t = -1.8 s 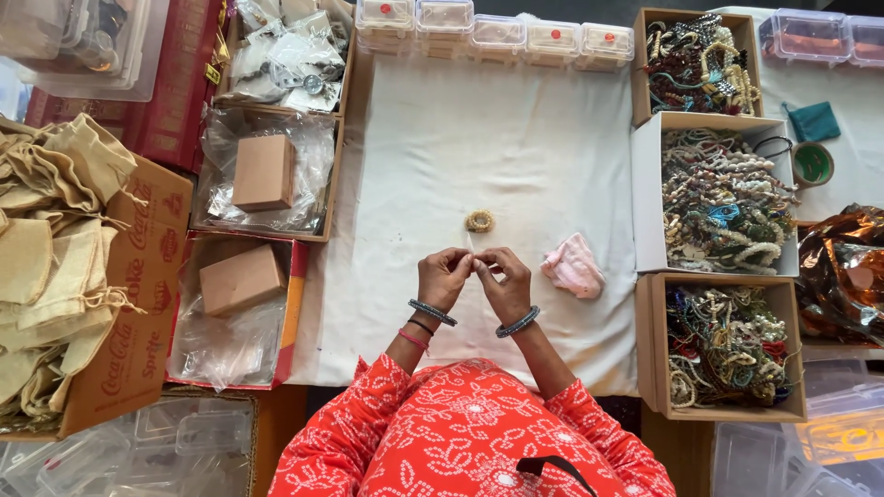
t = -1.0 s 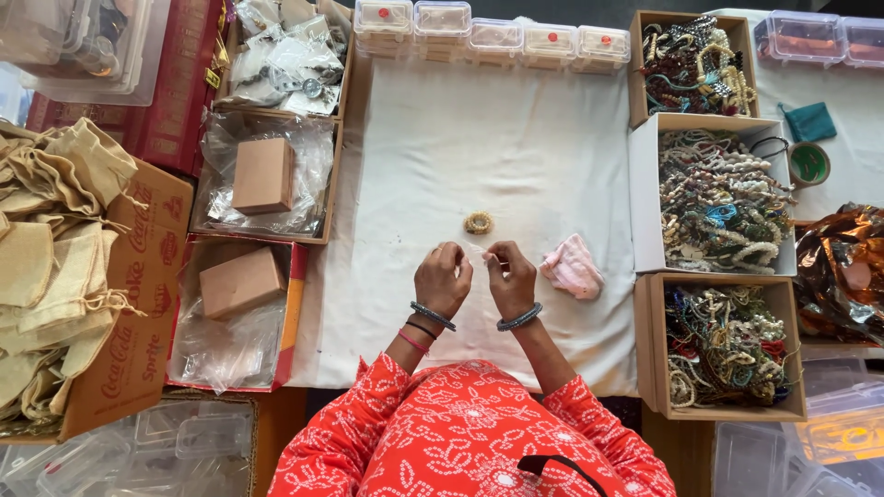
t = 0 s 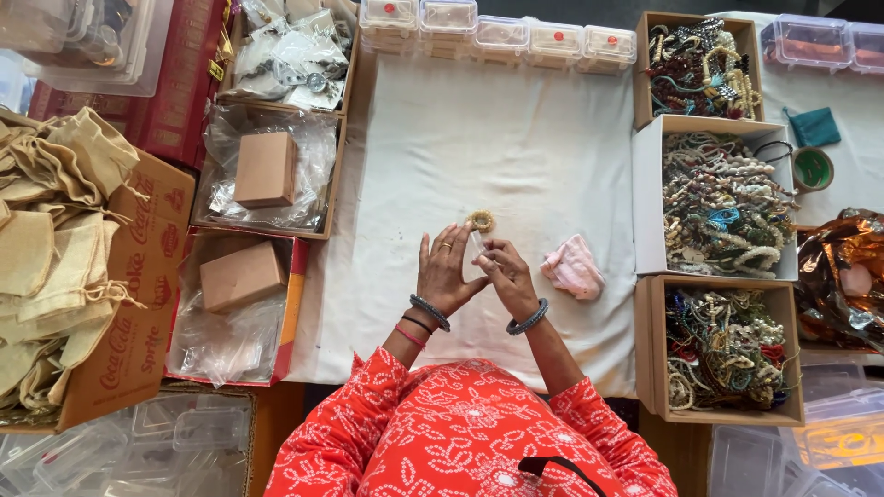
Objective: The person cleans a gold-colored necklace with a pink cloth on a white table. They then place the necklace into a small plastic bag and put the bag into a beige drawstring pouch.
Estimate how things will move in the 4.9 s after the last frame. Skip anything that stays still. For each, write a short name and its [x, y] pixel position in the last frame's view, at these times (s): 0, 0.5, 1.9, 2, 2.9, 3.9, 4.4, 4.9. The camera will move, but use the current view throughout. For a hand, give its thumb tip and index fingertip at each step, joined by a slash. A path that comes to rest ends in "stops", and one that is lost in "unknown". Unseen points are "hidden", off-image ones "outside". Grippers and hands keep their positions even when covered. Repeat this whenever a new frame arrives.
gold coiled necklace: [481, 221] [481, 221] [481, 221] [481, 221] [481, 221] [478, 226] [494, 225] [482, 239]
small clear plastic bag: [477, 246] [479, 247] [474, 247] [474, 248] [440, 252] [436, 250] [443, 252] [458, 254]
left hand: [491, 278]/[468, 223] [490, 285]/[474, 228] [485, 270]/[468, 227] [480, 269]/[471, 232] [462, 263]/[437, 231] [456, 262]/[431, 231] [460, 265]/[438, 232] [475, 269]/[454, 233]
right hand: [482, 260]/[476, 260] [486, 255]/[476, 250] [469, 265]/[466, 246] [467, 264]/[466, 245] [500, 223]/[501, 217] [493, 218]/[493, 213] [500, 226]/[502, 221] [497, 239]/[493, 234]

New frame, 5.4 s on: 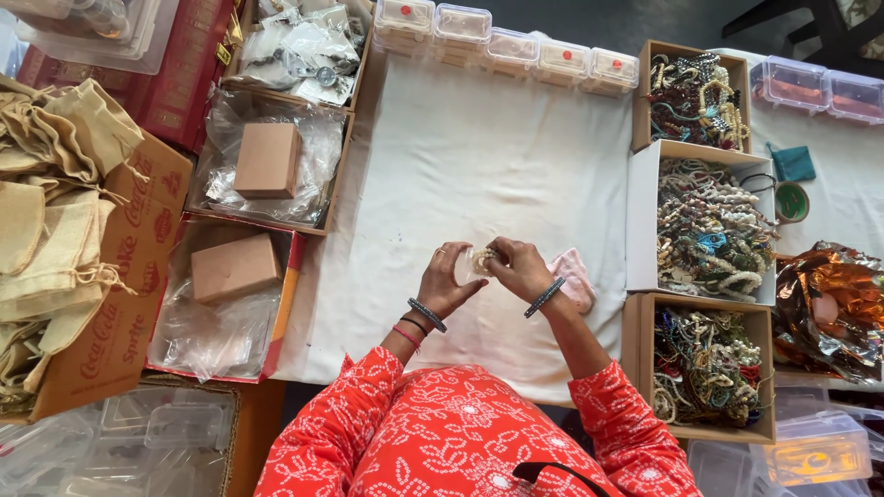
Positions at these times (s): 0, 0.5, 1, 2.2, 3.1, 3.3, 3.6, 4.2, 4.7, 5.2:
gold coiled necklace: [482, 258] [473, 264] [466, 269] [462, 273] [478, 247] [506, 243] [501, 248] stops
small clear plastic bag: [468, 264] [469, 266] [466, 269] [465, 270] [482, 245] [511, 241] [507, 245] stops
beige drawstring pouch: hidden hidden hidden hidden outside outside outside outside [314, 224] [442, 242]
left hand: [486, 282]/[469, 246] [488, 283]/[473, 249] [489, 280]/[474, 244] [453, 256]/[466, 257] [355, 239]/[360, 235] [192, 238]/[194, 231] outside outside [273, 231]/[285, 214] [399, 247]/[413, 239]
right hand: [489, 259]/[490, 253] [481, 265]/[481, 253] [478, 266]/[479, 260] [483, 262]/[483, 261] [500, 240]/[497, 236] [524, 240]/[525, 239] [523, 243]/[524, 242] [523, 251]/[523, 247] [522, 263]/[537, 248] [478, 273]/[468, 267]

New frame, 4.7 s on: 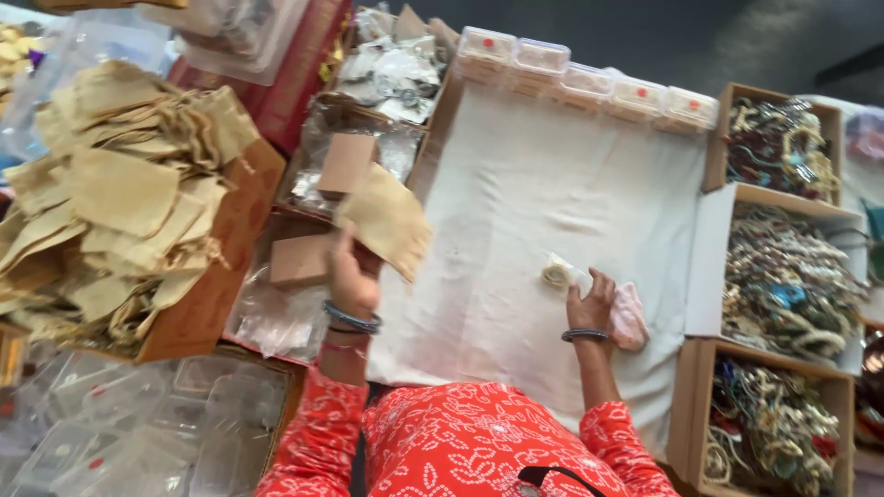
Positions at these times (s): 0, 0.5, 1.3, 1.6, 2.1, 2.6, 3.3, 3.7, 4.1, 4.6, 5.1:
gold coiled necklace: [554, 275] [554, 275] [554, 275] [554, 275] [554, 275] [554, 275] [554, 275] [557, 269] [555, 271] [518, 281] hidden
small clear plastic bag: [557, 272] [557, 272] [557, 272] [557, 272] [557, 272] [557, 272] [557, 272] [559, 267] [557, 272] [521, 279] [502, 280]
beige drawstring pouch: [385, 220] [498, 252] [497, 257] [513, 267] [500, 267] [500, 284] [507, 284] [504, 283] [500, 281] stops
left hand: [347, 223]/[359, 209] [455, 254]/[469, 248] [456, 263]/[466, 258] [474, 260]/[453, 245] [484, 283]/[485, 258] [485, 294]/[493, 262] [515, 314]/[490, 249] [508, 307]/[481, 247] stops
right hand: [575, 286]/[591, 273] [529, 287]/[520, 281] [520, 281]/[513, 275] [515, 282]/[517, 292] [521, 282]/[520, 278] [504, 280]/[505, 273] [512, 278]/[512, 271] [566, 266]/[571, 258] [566, 277]/[576, 269] [528, 271]/[531, 263] [513, 280]/[512, 274]

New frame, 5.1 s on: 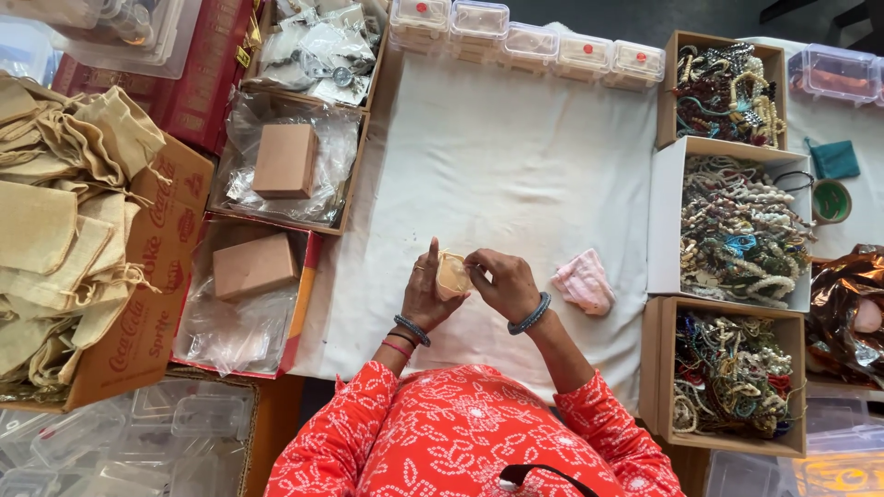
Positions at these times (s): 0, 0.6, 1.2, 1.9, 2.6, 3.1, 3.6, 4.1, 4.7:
beige drawstring pouch: [452, 275] [450, 276] [457, 276] [479, 268] [487, 266] [489, 269] [486, 282] [485, 280] [490, 272]
left hand: [469, 294]/[430, 236] [465, 292]/[431, 238] [470, 299]/[435, 233] [464, 250]/[471, 253] [473, 273]/[480, 262] [471, 265]/[480, 260] [462, 264]/[477, 260] [475, 275]/[471, 267] [478, 280]/[462, 234]
right hand: [470, 268]/[469, 263] [455, 269]/[452, 253] [476, 269]/[471, 261] [519, 262]/[505, 251] [504, 269]/[498, 255] [504, 271]/[506, 255] [507, 276]/[506, 267] [512, 281]/[503, 270] [510, 277]/[510, 256]

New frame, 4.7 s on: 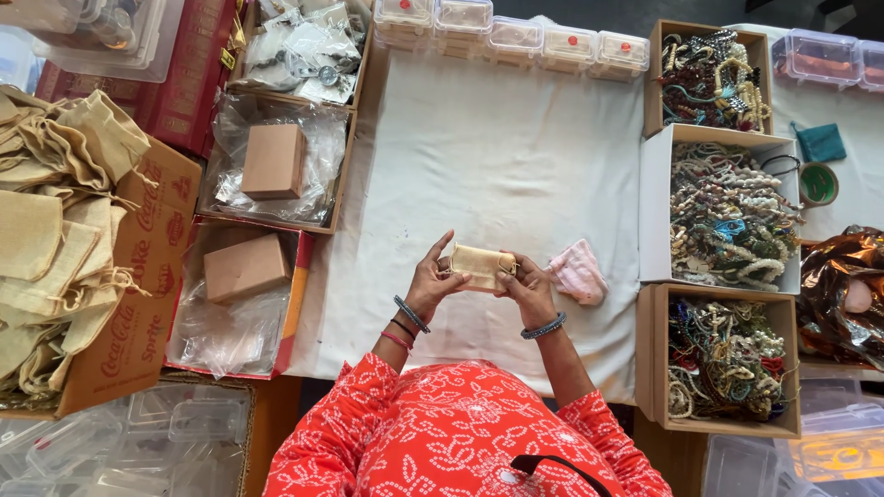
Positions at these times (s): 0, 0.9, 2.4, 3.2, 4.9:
beige drawstring pouch: [481, 268] [485, 261] [505, 247] [498, 244] [516, 250]
left hand: [468, 276]/[451, 231] [456, 268]/[452, 243] [403, 319]/[396, 297] [391, 341]/[369, 321] unknown
right hand: [501, 272]/[501, 252] [505, 270]/[504, 260] [498, 275]/[507, 244] [492, 269]/[501, 239] [512, 268]/[524, 243]

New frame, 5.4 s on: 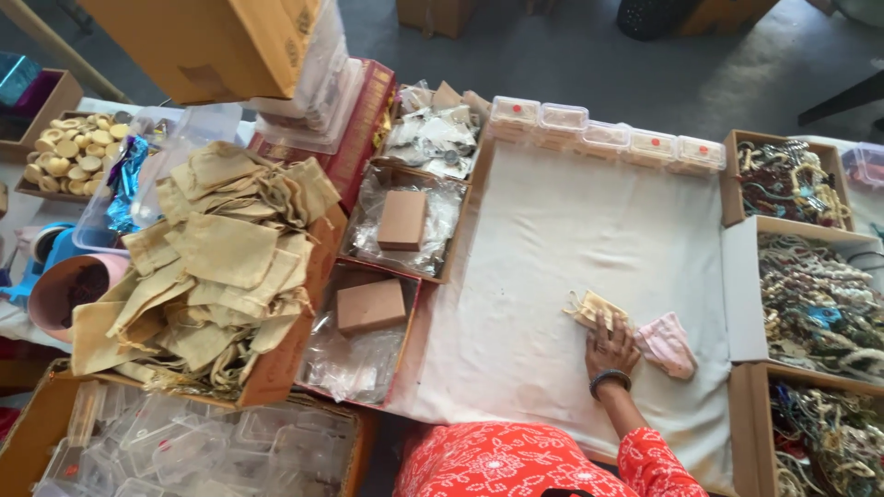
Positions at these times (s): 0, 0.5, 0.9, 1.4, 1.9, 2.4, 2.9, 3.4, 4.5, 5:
beige drawstring pouch: [599, 312] [606, 299] [630, 272] [641, 264] stops
clear plastic box with red dot: hidden [492, 317] [538, 316] [541, 316] [546, 318] [548, 317] [544, 316] [542, 324] [551, 309] [546, 324]
pink cloth: [666, 345] [666, 345] [666, 345] [662, 344] [542, 319] [543, 322] [551, 312] [572, 309] [625, 298] [614, 307]
left hand: [200, 470]/[178, 464] [475, 321]/[467, 310] [533, 341]/[501, 298] [536, 340]/[511, 298] [526, 339]/[512, 303] [537, 346]/[518, 308] [535, 345]/[517, 308] [547, 353]/[521, 310] [532, 300]/[540, 303] [534, 305]/[539, 307]
right hand: [589, 334]/[600, 310] [607, 305]/[608, 300] [625, 297]/[623, 272] [645, 359]/[653, 338] [532, 334]/[528, 313] [538, 340]/[533, 314] [547, 327]/[541, 301] [560, 329]/[559, 305] [600, 318]/[607, 299] [583, 328]/[589, 306]

